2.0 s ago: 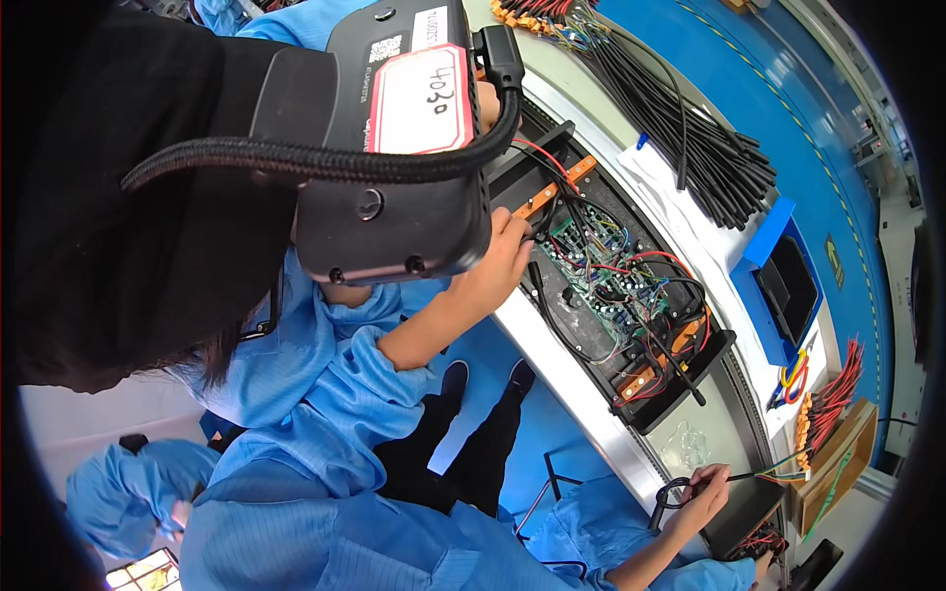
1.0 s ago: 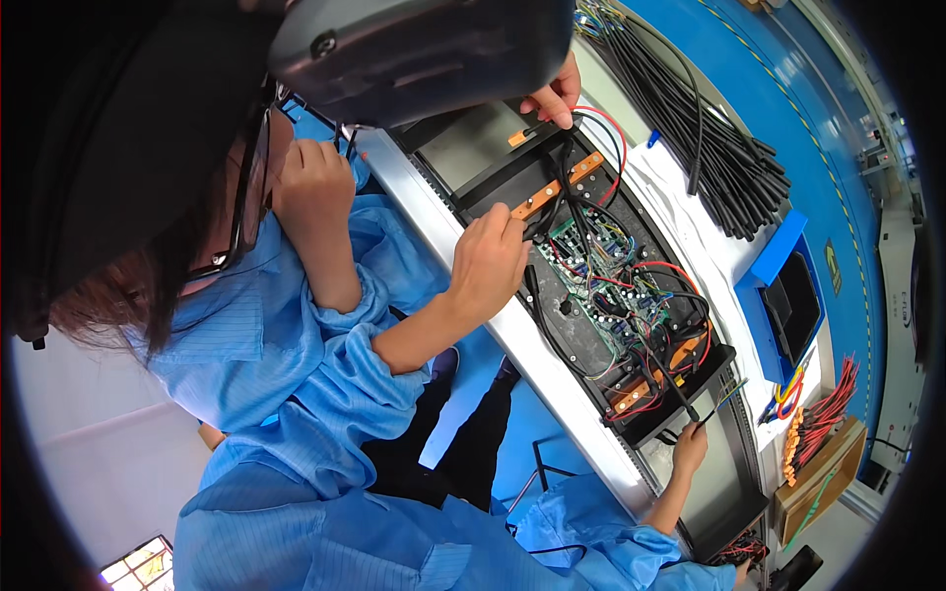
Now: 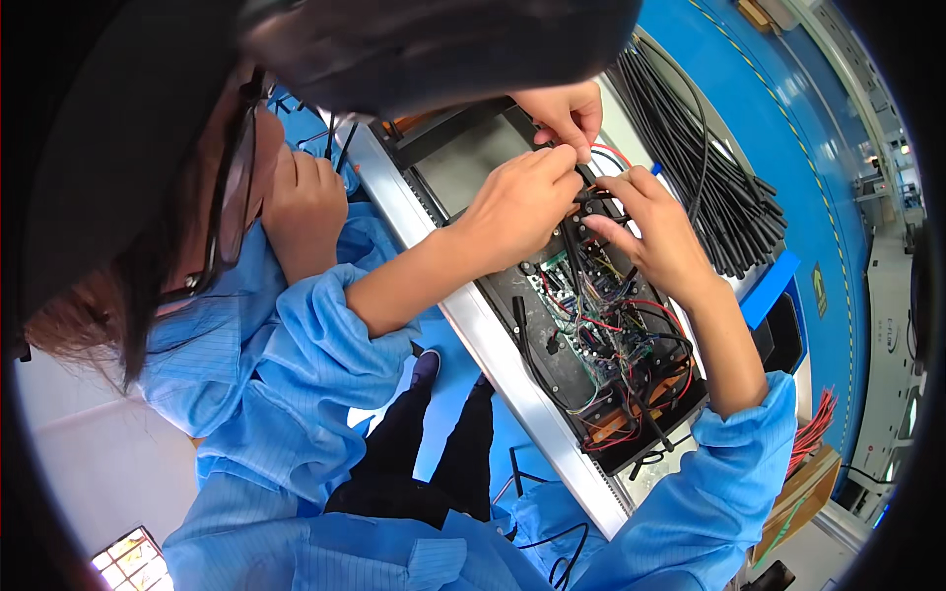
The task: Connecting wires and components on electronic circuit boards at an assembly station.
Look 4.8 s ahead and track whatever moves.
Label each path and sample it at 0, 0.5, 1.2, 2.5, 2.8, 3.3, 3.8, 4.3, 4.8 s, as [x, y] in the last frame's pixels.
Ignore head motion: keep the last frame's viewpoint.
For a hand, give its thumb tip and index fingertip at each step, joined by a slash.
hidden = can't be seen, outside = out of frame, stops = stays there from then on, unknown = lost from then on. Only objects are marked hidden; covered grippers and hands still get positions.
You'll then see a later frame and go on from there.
black board cable with round plug: [585, 198] [576, 186] [557, 225] [579, 229] [580, 230] [582, 221] [586, 212] [591, 210] [578, 217]
black board cable with round plug: [520, 321] [520, 321] [507, 297] [454, 249] stops
left hand: [564, 203]/[576, 187] [559, 207]/[571, 197] [481, 275]/[488, 265] [561, 242]/[565, 225] [563, 242]/[564, 227] [558, 234]/[562, 224] [558, 235]/[555, 230] [568, 223]/[568, 217] [565, 181]/[566, 178]
right hand: [598, 224]/[601, 186] [605, 215]/[604, 188] [584, 227]/[585, 209] [582, 216]/[593, 220] [580, 217]/[592, 221] [597, 225]/[601, 215] [650, 222]/[652, 211] [688, 288]/[690, 291] [669, 349]/[670, 352]

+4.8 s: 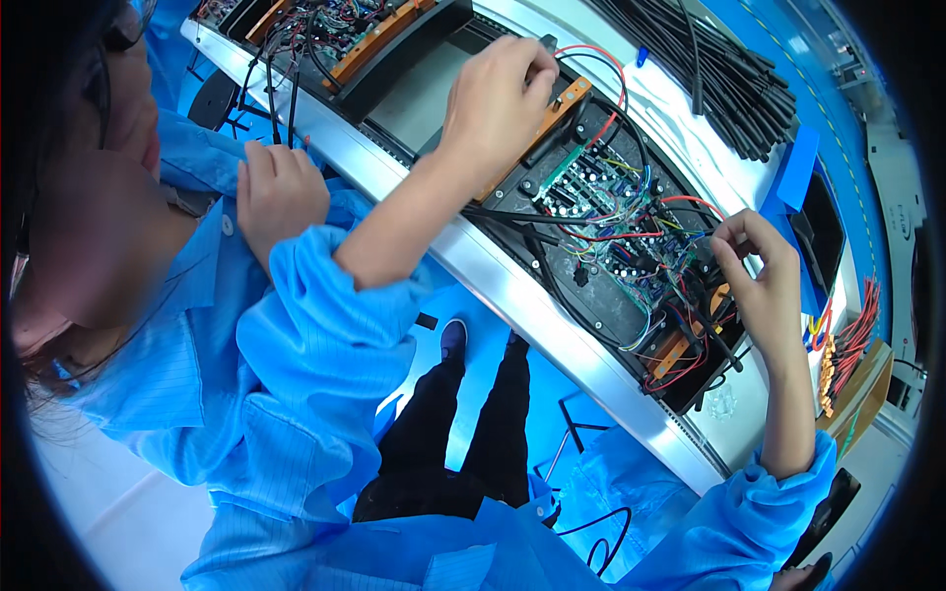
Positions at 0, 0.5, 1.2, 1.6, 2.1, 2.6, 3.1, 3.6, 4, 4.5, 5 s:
left hand: [543, 78]/[542, 75] [575, 109]/[575, 109] [611, 197]/[607, 195] [614, 203]/[611, 204] [615, 199]/[613, 203] [621, 205]/[613, 203] [619, 199]/[616, 200] [621, 206]/[616, 204] [617, 205]/[615, 210] [610, 204]/[605, 202] [584, 219]/[601, 201]
right hand: [719, 248]/[721, 252] [715, 243]/[717, 243] [698, 239]/[699, 241] [695, 244]/[690, 236] [697, 238]/[669, 222] [707, 224]/[663, 213] [725, 246]/[706, 229] [683, 218]/[666, 207] [703, 229]/[652, 209] [754, 210]/[738, 183] [728, 361]/[730, 362]

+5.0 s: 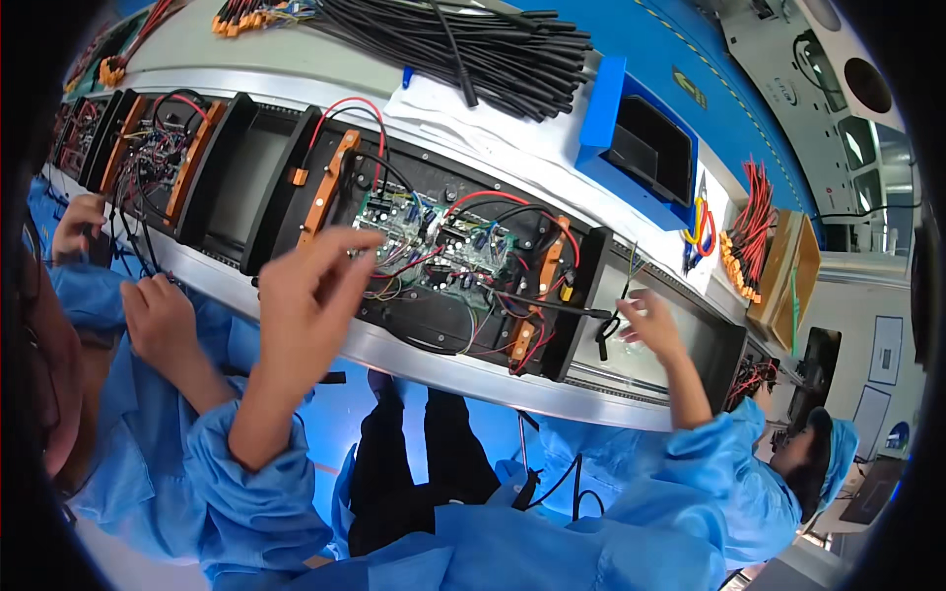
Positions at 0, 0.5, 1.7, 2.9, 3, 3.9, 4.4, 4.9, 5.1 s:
loose black cable with multicolored wire ends: [615, 318] [721, 370] [521, 443] [296, 382] [267, 341] [299, 216] [314, 216] stops
scissors with yellow and red handles: [701, 229] [701, 229] [701, 229] [695, 411] [563, 458] [413, 368] [400, 333] [401, 319] [403, 318]
small blue-handled cutters: [690, 254] [690, 254] [724, 268] [631, 309] stops
left hand: [365, 271]/[376, 249] [514, 440]/[551, 400] [549, 444]/[565, 435] [328, 376]/[345, 377] [291, 325]/[310, 329] [320, 207]/[345, 216] [326, 211]/[354, 223] stops
right hand: [621, 306]/[627, 304] [709, 362]/[696, 377] [752, 264]/[745, 259] [688, 428]/[707, 377] [569, 496]/[576, 433] [431, 393]/[443, 348] [423, 349]/[434, 313] [421, 337]/[440, 300] [420, 339]/[442, 301]

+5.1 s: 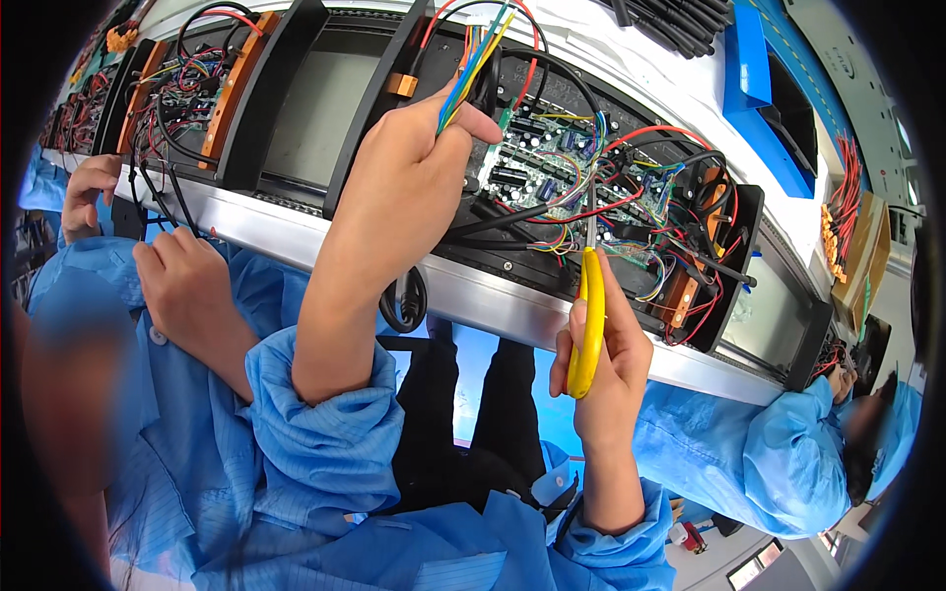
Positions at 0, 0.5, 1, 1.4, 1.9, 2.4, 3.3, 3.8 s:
scissors with yellow and red handles: [590, 284] [591, 288] [589, 290] [593, 292] [583, 285] [587, 284] [584, 285] [589, 307]
left hand: [459, 132]/[493, 157] [456, 134]/[490, 154] [455, 135]/[485, 143] [456, 130]/[491, 146] [458, 132]/[492, 148] [440, 126]/[479, 137] [444, 124]/[479, 139] [437, 131]/[473, 137]

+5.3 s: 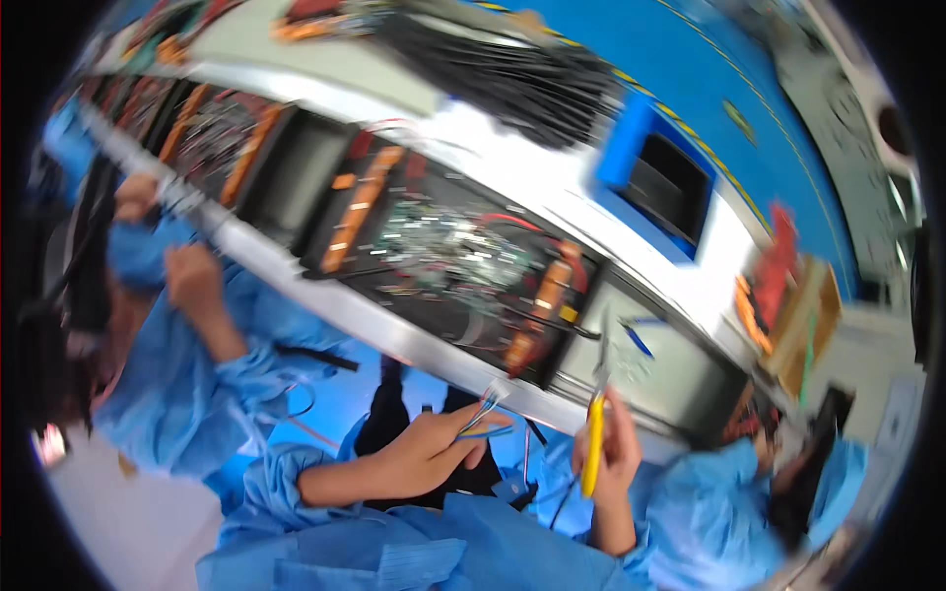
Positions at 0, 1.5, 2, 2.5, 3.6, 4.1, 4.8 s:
loose black cable with multicolored wire ends: [458, 436] [465, 465] [361, 521] [309, 496] [507, 398] [498, 410] [473, 416]
scissors with yellow and red handles: [597, 414] [718, 277] stops
small blue-handled cutters: [637, 334] [621, 318] [623, 325] stops
black board cable with round plug: [346, 274] [346, 274] [346, 274] hidden [362, 263] [365, 189] [340, 196]
left hand: [476, 438]/[505, 426] [476, 466]/[491, 454] [361, 533]/[376, 521] [315, 499]/[319, 479] [334, 271]/[338, 264] [359, 203]/[372, 188] [363, 253]/[361, 241]
right hand: [584, 437]/[608, 391] [626, 328]/[629, 307] [387, 498]/[371, 493] [310, 509]/[291, 469] [484, 393]/[455, 404] [472, 398]/[447, 410] [447, 415]/[423, 429]

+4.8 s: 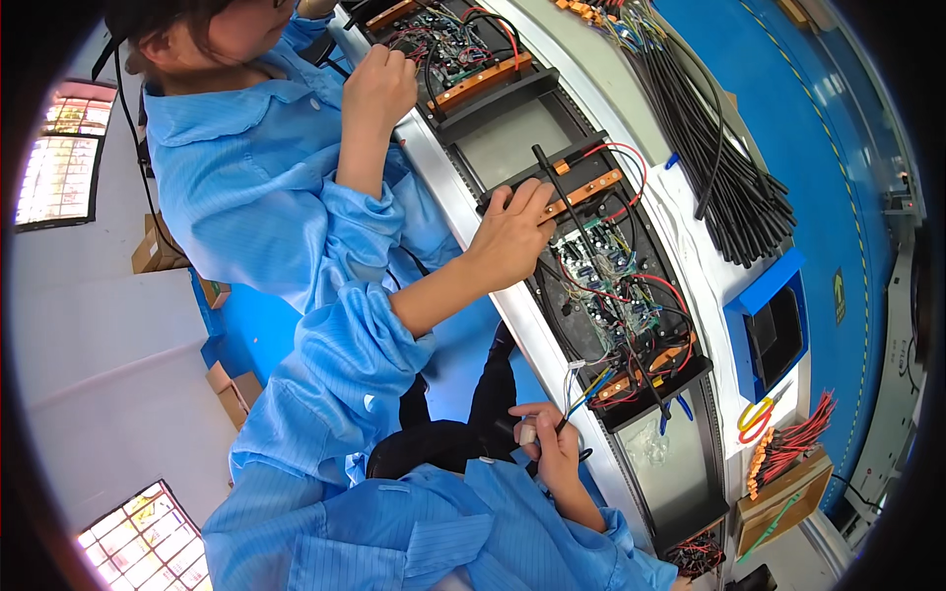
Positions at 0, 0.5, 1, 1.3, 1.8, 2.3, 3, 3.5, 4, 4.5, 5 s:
loose black cable with multicolored wire ends: [562, 424] [559, 417] [330, 391] [204, 358] [158, 213] [186, 95] [258, 13] [274, 11] outside outside outside
left hand: [543, 236]/[545, 224] [532, 245]/[539, 234] [315, 386]/[323, 383] [148, 388]/[146, 392] [59, 334]/[57, 333] [78, 125]/[77, 129] outside outside outside stops
right hand: [543, 412]/[511, 411] [538, 406]/[507, 407] [319, 399]/[324, 418] [200, 361]/[206, 378] [157, 210]/[151, 226] [189, 90]/[182, 98] [254, 8]/[242, 19] [273, 5]/[261, 12] outside outside outside

